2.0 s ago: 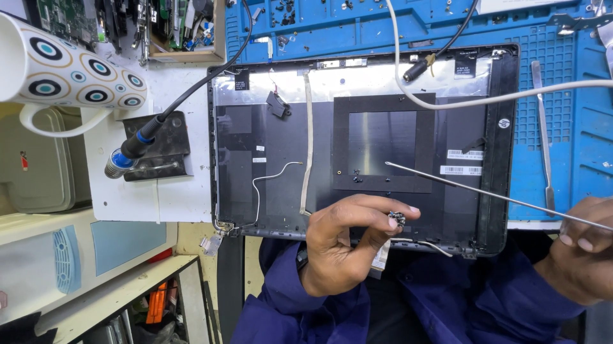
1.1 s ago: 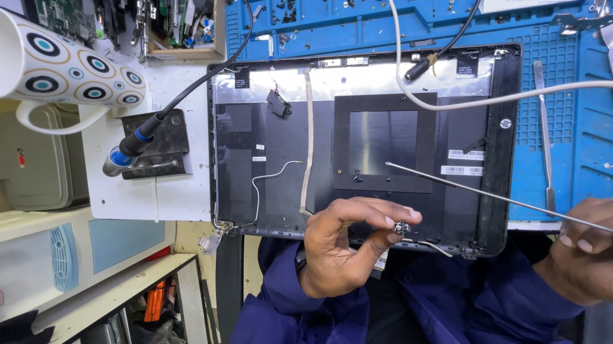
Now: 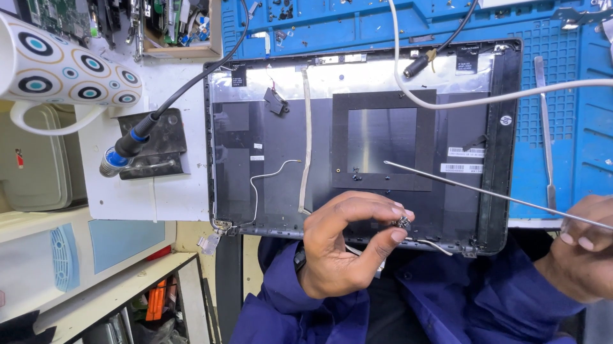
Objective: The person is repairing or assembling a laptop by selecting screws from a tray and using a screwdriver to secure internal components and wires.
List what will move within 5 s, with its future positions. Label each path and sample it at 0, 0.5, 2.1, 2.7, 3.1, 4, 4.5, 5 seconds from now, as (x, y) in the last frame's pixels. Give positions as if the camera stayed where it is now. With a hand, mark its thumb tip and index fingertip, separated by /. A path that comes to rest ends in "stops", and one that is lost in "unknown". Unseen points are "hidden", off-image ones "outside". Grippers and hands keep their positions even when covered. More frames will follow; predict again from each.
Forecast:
long thin screwdriver: (508, 198) (508, 198) hidden hidden (486, 221) (483, 212) (479, 220) (480, 222)
small black and silver hinge fragment: (403, 223) hidden (425, 194) stops
tiny brass threaded insert: (338, 170) (338, 170) (338, 170) (338, 170) (338, 170) (347, 169) (369, 196) (370, 198)
left hand: (406, 227)/(397, 217) (409, 187)/(418, 187) (368, 198)/(375, 200) (366, 190)/(380, 195) (379, 196)/(380, 196) (343, 168)/(349, 168) (370, 198)/(366, 196) (370, 196)/(368, 194)

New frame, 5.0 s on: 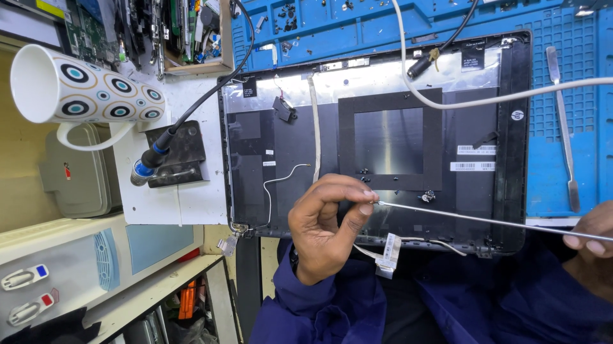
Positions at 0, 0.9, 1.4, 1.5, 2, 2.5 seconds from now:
left hand: (369, 201)/(367, 199) (370, 206)/(352, 200) (363, 203)/(340, 202) (366, 205)/(342, 204) (361, 208)/(333, 215) (363, 208)/(335, 226)
right hand: (576, 254)/(584, 257) (587, 254)/(580, 241) (586, 236)/(587, 223) (560, 264)/(581, 227) (556, 232)/(582, 232) (554, 216)/(579, 209)

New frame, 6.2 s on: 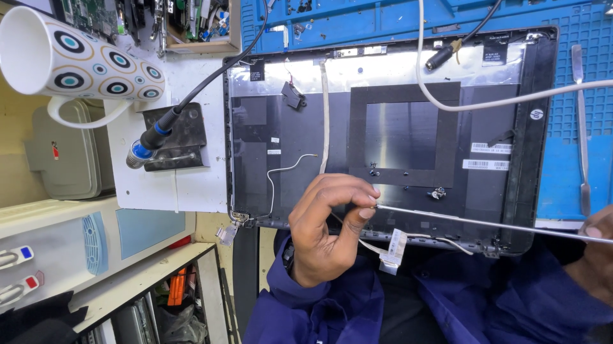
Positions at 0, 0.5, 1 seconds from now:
tiny brass threaded insert: (375, 205) (380, 198) (381, 193)
left hand: (368, 202)/(373, 202) (373, 201)/(376, 201) (346, 194)/(355, 203)

